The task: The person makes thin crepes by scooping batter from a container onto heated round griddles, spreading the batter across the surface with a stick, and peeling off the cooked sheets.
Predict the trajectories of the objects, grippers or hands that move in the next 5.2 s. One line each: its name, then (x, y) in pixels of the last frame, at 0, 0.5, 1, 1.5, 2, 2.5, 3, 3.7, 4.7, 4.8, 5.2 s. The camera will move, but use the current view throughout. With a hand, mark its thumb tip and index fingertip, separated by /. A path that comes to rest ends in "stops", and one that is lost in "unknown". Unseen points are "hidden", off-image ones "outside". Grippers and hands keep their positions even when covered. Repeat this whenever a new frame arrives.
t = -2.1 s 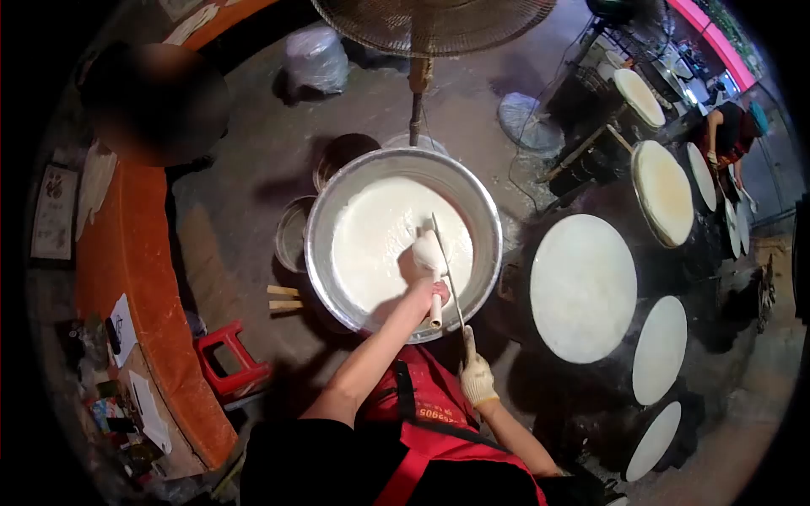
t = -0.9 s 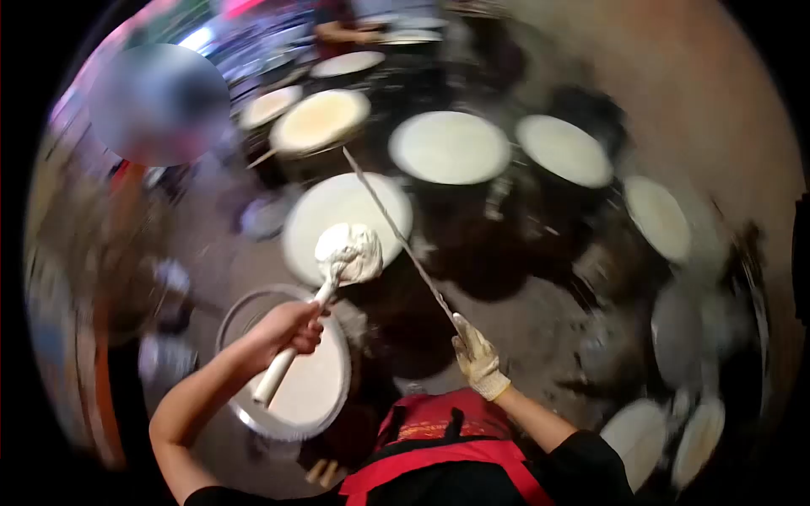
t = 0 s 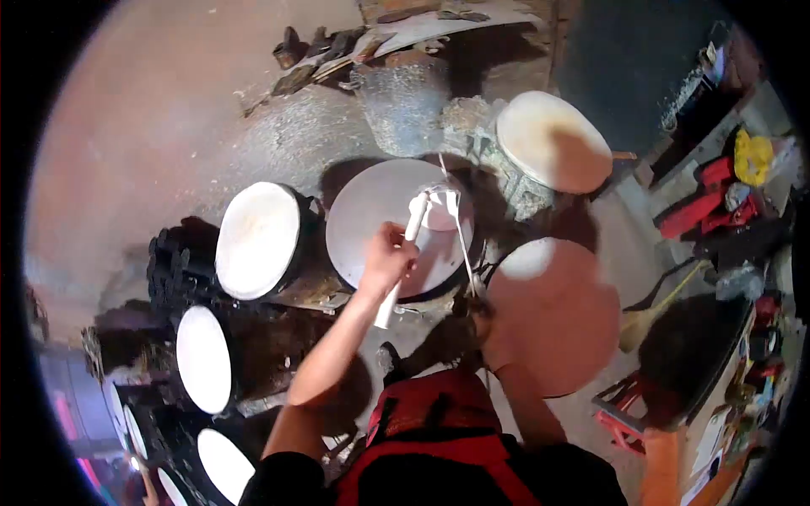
metal ladle with pale handle: (418, 215) (379, 166) (268, 239) (267, 299) (287, 348) (298, 386) (302, 391) (251, 394) (266, 407) (274, 404) (306, 395)
long flat wooden spreading stick: (466, 259) (446, 240) (395, 237) (394, 230) (393, 222) (391, 229) (426, 272) (347, 280) (354, 306) (386, 304) (425, 292)
left hand: (414, 244)/(407, 233) (361, 201)/(362, 195) (273, 258)/(277, 267) (280, 316)/(278, 326) (306, 359)/(309, 358) (317, 390)/(322, 391) (325, 399)/(329, 399) (263, 413)/(272, 408) (280, 425)/(289, 420) (289, 424)/(297, 419) (326, 413)/(332, 410)
right hand: (477, 303)/(481, 283) (438, 288)/(446, 277) (392, 267)/(394, 258) (397, 274)/(398, 270) (417, 262)/(411, 246) (442, 255)/(430, 242) (501, 291)/(486, 287) (341, 328)/(347, 309) (361, 336)/(359, 332) (400, 335)/(393, 337) (447, 335)/(440, 327)

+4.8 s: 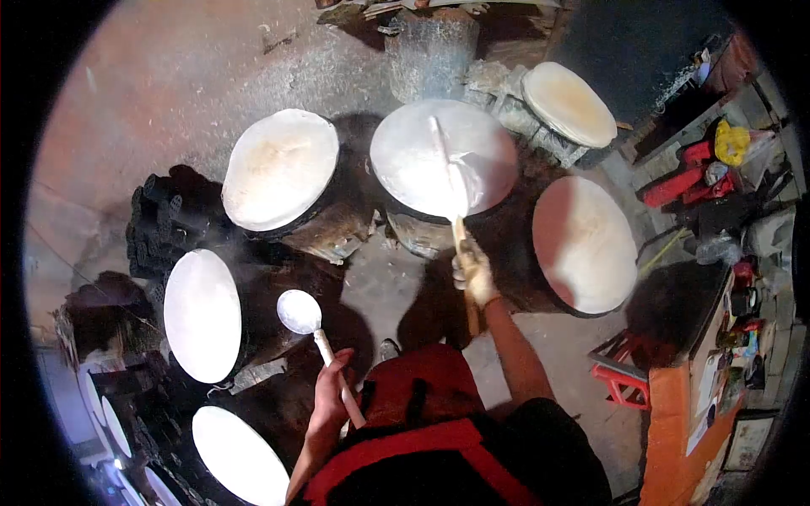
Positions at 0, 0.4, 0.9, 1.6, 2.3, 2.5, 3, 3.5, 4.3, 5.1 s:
metal ladle with pale handle: (320, 338) (374, 312) (414, 278) (451, 209) (403, 269) (433, 291) (549, 310) (492, 297) (459, 303) (610, 300)
long flat wooden spreading stick: (454, 213) (485, 207) (508, 195) (498, 209) (491, 230) (523, 249) (557, 235) (519, 185) (632, 265) (613, 176)
thin round cooked crepe: (583, 244) (583, 244) (583, 244) (583, 244) (583, 244) (583, 244) (583, 244) (583, 244) (583, 244) (552, 247)
left hand: (342, 360)/(350, 354) (401, 331)/(404, 329) (428, 303)/(430, 303) (457, 220)/(456, 220) (402, 285)/(397, 292) (425, 303)/(428, 308) (540, 330)/(553, 324) (496, 319)/(502, 313) (472, 347)/(467, 332) (606, 323)/(616, 313)
right hand: (469, 244)/(458, 248) (505, 249)/(499, 241) (506, 233)/(507, 218) (509, 256)/(505, 249) (505, 313)/(520, 288) (556, 304)/(570, 284) (606, 286)/(614, 272) (548, 222)/(542, 214) (619, 274)/(618, 268) (623, 209)/(624, 209)

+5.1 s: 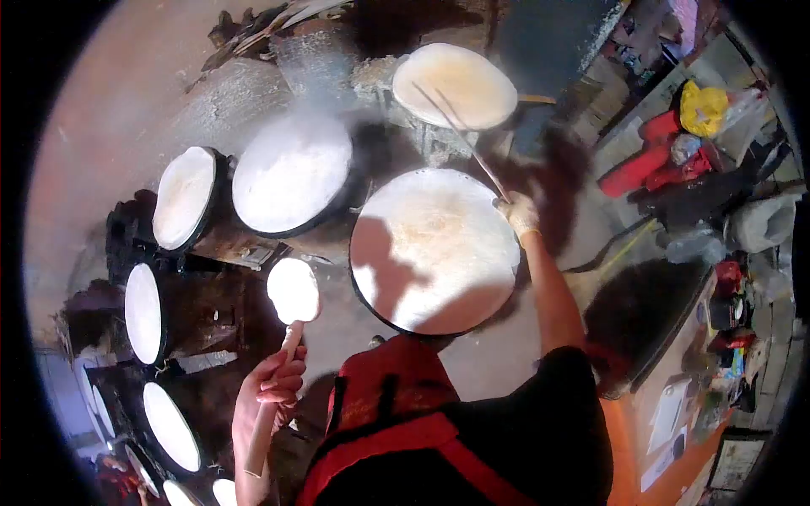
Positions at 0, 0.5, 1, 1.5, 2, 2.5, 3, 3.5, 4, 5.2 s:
metal ladle with pale handle: (294, 331) (271, 298) (255, 173) (245, 142) (334, 181) (491, 261) (458, 212) (310, 333) (276, 371) (338, 431)
long flat wooden spreading stick: (481, 161) (518, 71) (342, 8) (379, 106) (415, 171) (518, 305) (508, 276) (469, 297) (468, 308) (454, 256)
thin round cooked crepe: (434, 250) (455, 235) (455, 85) stops
left hand: (277, 356)/(298, 349) (262, 313)/(277, 312) (247, 187)/(260, 188) (232, 160)/(245, 159) (321, 235)/(324, 219) (485, 296)/(477, 286) (460, 248)/(453, 248) (328, 360)/(326, 368) (295, 383)/(295, 385) (359, 425)/(358, 434)
right hand: (495, 202)/(504, 202) (526, 147)/(510, 148) (430, 0)/outside (428, 111)/(427, 101) (497, 283)/(491, 256) (524, 375)/(525, 352) (482, 338)/(499, 323) (442, 319)/(458, 303) (459, 331)/(466, 320) (479, 298)/(473, 285)

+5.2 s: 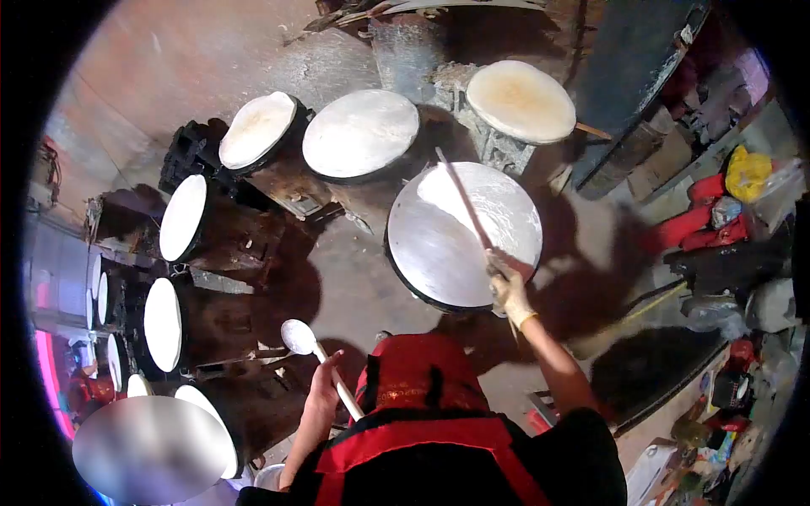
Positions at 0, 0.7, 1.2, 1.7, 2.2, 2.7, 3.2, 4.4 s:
metal ladle with pale handle: (318, 350) (311, 349) (285, 305) (241, 338) (259, 324) (305, 335) (333, 337) (353, 292)
long flat wooden spreading stick: (478, 228) (486, 268) (465, 314) (393, 218) (416, 292) (450, 301) (504, 281) (441, 312)
left hand: (340, 351)/(334, 361) (330, 354)/(326, 361) (289, 323)/(297, 319) (252, 353)/(257, 350) (266, 349)/(277, 342) (318, 359)/(323, 360) (346, 358)/(348, 362) (353, 315)/(356, 317)
right hand: (490, 272)/(488, 260) (513, 325)/(510, 312) (434, 376)/(427, 371) (367, 238)/(381, 232) (402, 299)/(409, 293) (442, 325)/(435, 324) (496, 304)/(497, 295) (443, 353)/(447, 338)

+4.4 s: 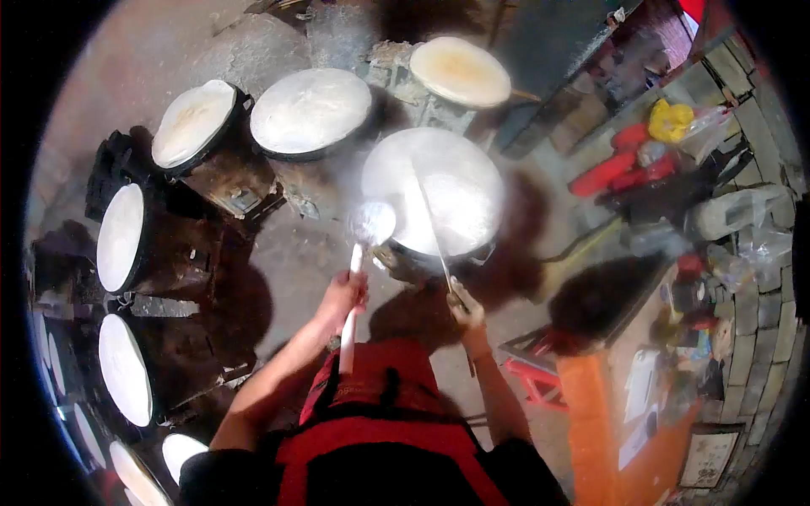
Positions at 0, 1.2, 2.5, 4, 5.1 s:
metal ladle with pale handle: (358, 253) (199, 269) (140, 148) (162, 229) (205, 262)
long flat wooden spreading stick: (442, 259) (308, 219) outside (164, 234) (207, 267)
thin round cooked crepe: (194, 123) (194, 123) outside (446, 65) (446, 65)
left hand: (364, 277)/(366, 280) (208, 278)/(207, 282) (139, 155)/(138, 157) (168, 229)/(172, 230) (208, 251)/(211, 251)
right hand: (454, 299)/(454, 284) (337, 284)/(344, 261) outside (186, 224)/(190, 235) (244, 183)/(246, 183)

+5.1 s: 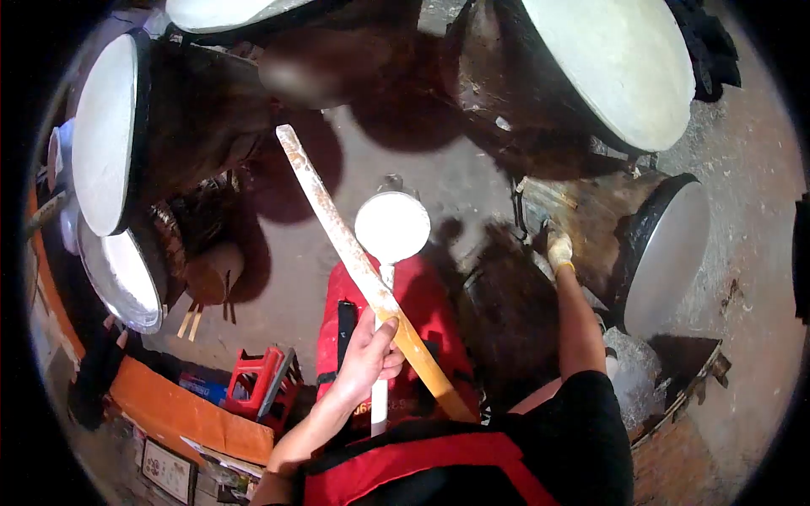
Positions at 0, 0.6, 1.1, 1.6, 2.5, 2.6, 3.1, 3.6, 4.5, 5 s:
metal ladle with pale handle: (387, 269) (314, 284) (123, 300) (130, 238) hidden hidden hidden (751, 382) (754, 333) hidden
long flat wooden spreading stick: (370, 283) (265, 289) (98, 265) (125, 234) hidden (54, 309) (611, 321) (736, 376) (677, 330) (682, 292)
left hand: (396, 322)/(400, 310) (346, 317)/(354, 317) (133, 310)/(126, 300) (133, 232)/(133, 238) unknown
right hand: (549, 232)/(549, 228) (416, 358)/(371, 319) (140, 286)/(124, 265) (158, 243)/(134, 233) (89, 301)/(55, 294) (108, 300)/(71, 301) (535, 384)/(539, 359) (681, 409)/(695, 405) (671, 332)/(667, 326) (678, 294)/(681, 293)

